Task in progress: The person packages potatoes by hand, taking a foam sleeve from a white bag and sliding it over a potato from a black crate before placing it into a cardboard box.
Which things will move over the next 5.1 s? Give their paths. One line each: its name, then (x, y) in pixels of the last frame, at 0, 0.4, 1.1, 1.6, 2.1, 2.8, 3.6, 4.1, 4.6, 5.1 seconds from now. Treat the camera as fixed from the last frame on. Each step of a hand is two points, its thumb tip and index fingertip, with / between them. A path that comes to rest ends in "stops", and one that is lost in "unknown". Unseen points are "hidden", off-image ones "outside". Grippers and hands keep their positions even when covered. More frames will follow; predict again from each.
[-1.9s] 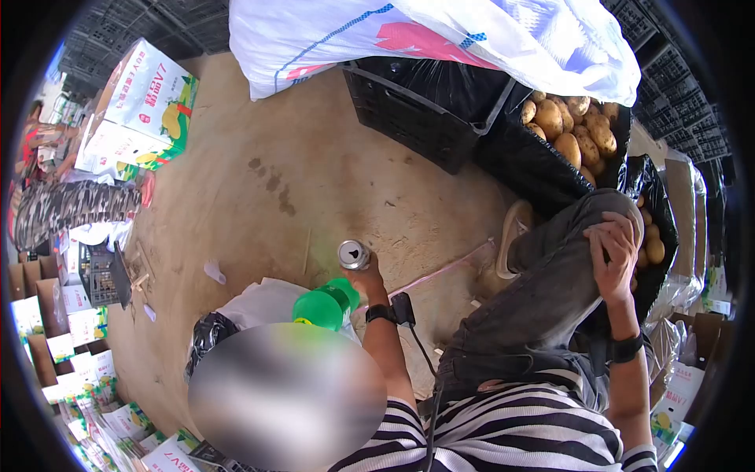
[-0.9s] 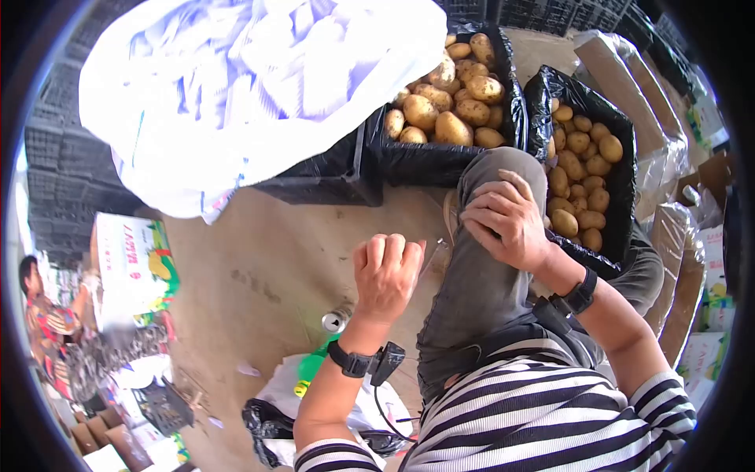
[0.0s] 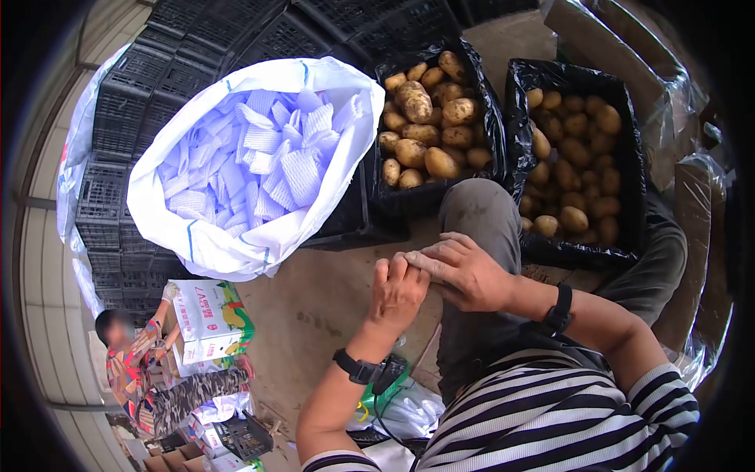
white woven bag of foam sleeves: (250, 163) (250, 163) (303, 150) (309, 147) (303, 143) (257, 147) (289, 123) (318, 145) (338, 130) (365, 126)
left hand: (419, 278)/(420, 261) (318, 178)/(294, 160) (371, 183)/(346, 143) (373, 168)/(362, 138) (388, 152)/(377, 124) (308, 147)/(297, 143) (261, 156)/(244, 134) (319, 136)/(324, 107) (371, 107)/(346, 99) (405, 139)/(397, 112)
right hand: (442, 288)/(414, 254) (389, 164)/(406, 125) (448, 126)/(441, 128) (443, 135)/(445, 135) (470, 170)/(467, 164) (379, 136)/(401, 102) (398, 66)/(401, 47) (466, 105)/(477, 93) (516, 103)/(523, 90) (510, 117)/(510, 84)

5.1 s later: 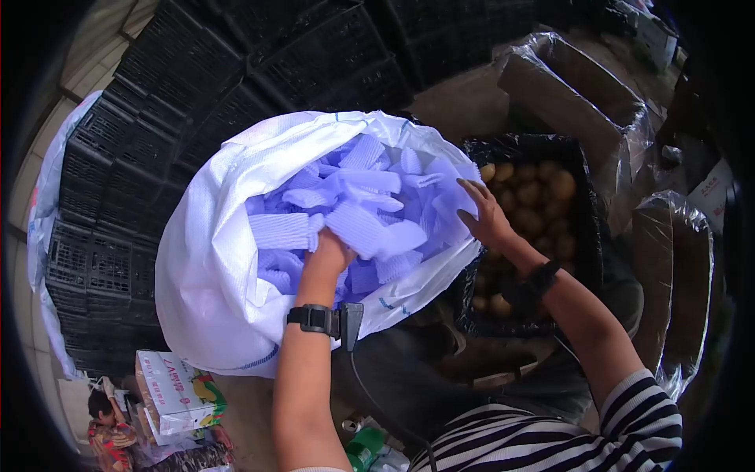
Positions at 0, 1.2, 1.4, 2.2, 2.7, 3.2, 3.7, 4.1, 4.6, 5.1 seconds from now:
potato: hidden hidden hidden (530, 237) (547, 262) (577, 318) (606, 333) (615, 320) hidden hidden
purple foam sleeve: hidden hidden hidden (484, 244) (498, 268) (556, 294) (572, 308) (612, 318) hidden hidden
purple foam sleeve: hidden hidden hidden hidden hidden hidden hidden hidden (438, 234) (440, 216)
left hand: (357, 245)/(348, 216) (424, 253)/(435, 232) (461, 252)/(471, 238) (490, 275)/(498, 263) (501, 304)/(505, 296) (562, 304)/(561, 295) (587, 313)/(587, 305) (616, 343)/(623, 327) (444, 257)/(440, 237) (446, 241)/(448, 224)
right hand: (461, 214)/(462, 179) (636, 335)/(639, 322) (645, 335)/(649, 314) (523, 243)/(529, 229) (553, 269)/(537, 256) (594, 320)/(569, 309) (628, 328)/(601, 316) (614, 332)/(624, 312) (561, 271)/(556, 258) (552, 278)/(543, 272)

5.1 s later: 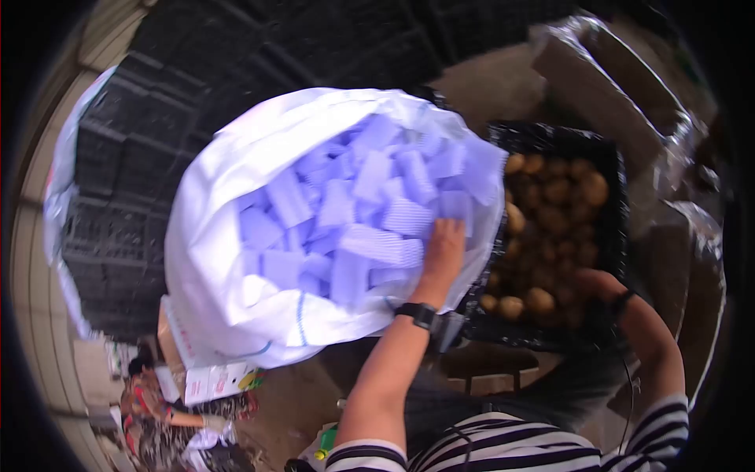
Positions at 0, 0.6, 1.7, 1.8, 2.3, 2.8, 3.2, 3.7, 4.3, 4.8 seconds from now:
potato: hidden (546, 319) (615, 357) (637, 352) hidden hidden hidden hidden hidden hidden
purple foam sleeve: (455, 210) (466, 221) (627, 333) (638, 343) hidden hidden hidden hidden hidden hidden
potato: (513, 218) (513, 218) (513, 218) (513, 218) (511, 219) (553, 305) (581, 345) (695, 365) hidden hidden
purple foam sleeve: hidden hidden hidden hidden (454, 171) (478, 256) (569, 330) (698, 359) hidden hidden
large potato: hidden hidden hidden hidden hidden hidden hidden hidden (516, 261) (573, 370)
purple foam sleeve: hidden hidden hidden hidden hidden hidden (447, 219) (447, 219) (465, 215) (555, 336)
left hand: (459, 238)/(462, 220) (466, 250)/(470, 242) (617, 335)/(619, 323) (635, 361)/(645, 347) (457, 182)/(448, 166) (472, 279)/(479, 255) (575, 322)/(577, 311) (544, 294)/(564, 269) (463, 242)/(463, 219) (561, 342)/(562, 335)
right hand: (568, 289)/(559, 281) (549, 338)/(538, 304) (602, 384)/(627, 341) (624, 375)/(645, 346) (519, 231)/(527, 203) (568, 315)/(547, 294) (585, 366)/(585, 328) (683, 359)/(700, 339) (516, 272)/(526, 237) (596, 386)/(562, 344)

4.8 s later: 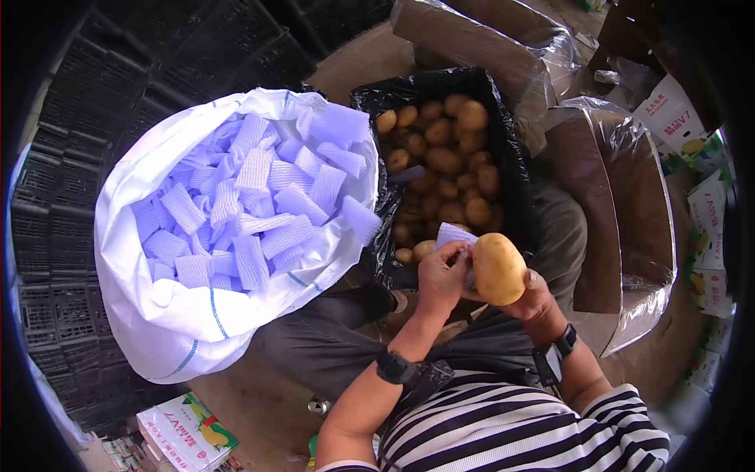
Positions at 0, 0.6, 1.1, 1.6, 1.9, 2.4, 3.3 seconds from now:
potato: hidden hidden (405, 169) (499, 257) (560, 242) (548, 241) hidden
purple foam sleeve: hidden hidden (327, 201) (477, 235) (516, 232) (545, 238) hidden
left hand: (472, 248)/(472, 243) (368, 229)/(368, 205) (339, 222)/(338, 205) (478, 228)/(479, 222) (513, 223)/(515, 208) (558, 260)/(557, 251) (348, 176)/(346, 154)
right hand: (531, 274)/(475, 251) (630, 207)/(633, 189) (406, 177)/(407, 161) (505, 262)/(485, 245) (570, 239)/(550, 229) (549, 248)/(551, 228) (495, 156)/(463, 159)

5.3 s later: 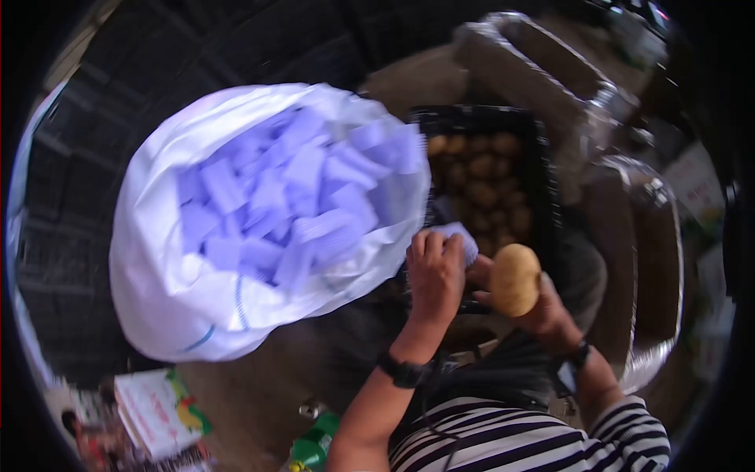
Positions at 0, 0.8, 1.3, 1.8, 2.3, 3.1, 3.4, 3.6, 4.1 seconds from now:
potato: hidden hidden (478, 157) (572, 48) hidden hidden hidden hidden hidden
potato: hidden hidden hidden hidden (482, 183) (593, 284) (641, 247) hidden hidden
purple foam sleeve: hidden hidden (398, 183) (384, 205) (464, 231) (589, 280) (641, 247) hidden hidden
purple foam sleeve: hidden hidden hidden hidden (408, 200) (408, 200) (408, 200) (411, 189) (480, 234)
left hand: (460, 255)/(462, 244) (401, 171)/(411, 156) (402, 203)/(407, 180) (384, 219)/(385, 197) (395, 277)/(418, 256) (572, 303)/(578, 288) (393, 220)/(411, 201) (404, 215)/(414, 201) (484, 255)/(481, 237)
right hand: (540, 267)/(495, 257) (558, 193)/(557, 169) (476, 155)/(478, 153) (525, 105)/(515, 94) (484, 201)/(484, 171) (587, 294)/(604, 273) (576, 221)/(577, 191) (514, 227)/(508, 220) (528, 263)/(498, 252)

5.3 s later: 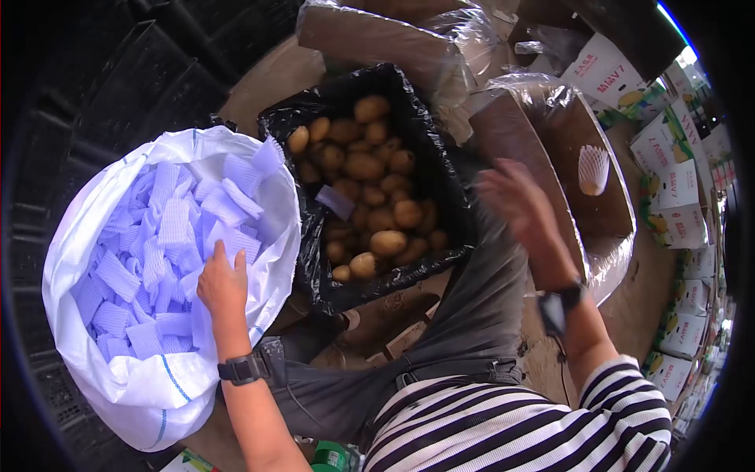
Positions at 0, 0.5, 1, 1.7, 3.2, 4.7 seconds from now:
potato: hidden (408, 222) (408, 285) hidden hidden hidden
purple foam sleeve: (232, 244) (222, 253) (379, 271) hidden hidden hidden
purple foam sleeve: hidden hidden (229, 247) (229, 247) (243, 239) hidden
left hand: (237, 251)/(216, 239) (233, 277)/(219, 245) (375, 268)/(376, 261) (249, 272)/(236, 270) (269, 249)/(253, 237) (254, 263)/(249, 242)
right hand: (520, 177)/(499, 162) (415, 217)/(398, 213) (436, 277)/(395, 265) (393, 257)/(377, 226) (376, 237)/(370, 210) (367, 235)/(359, 214)

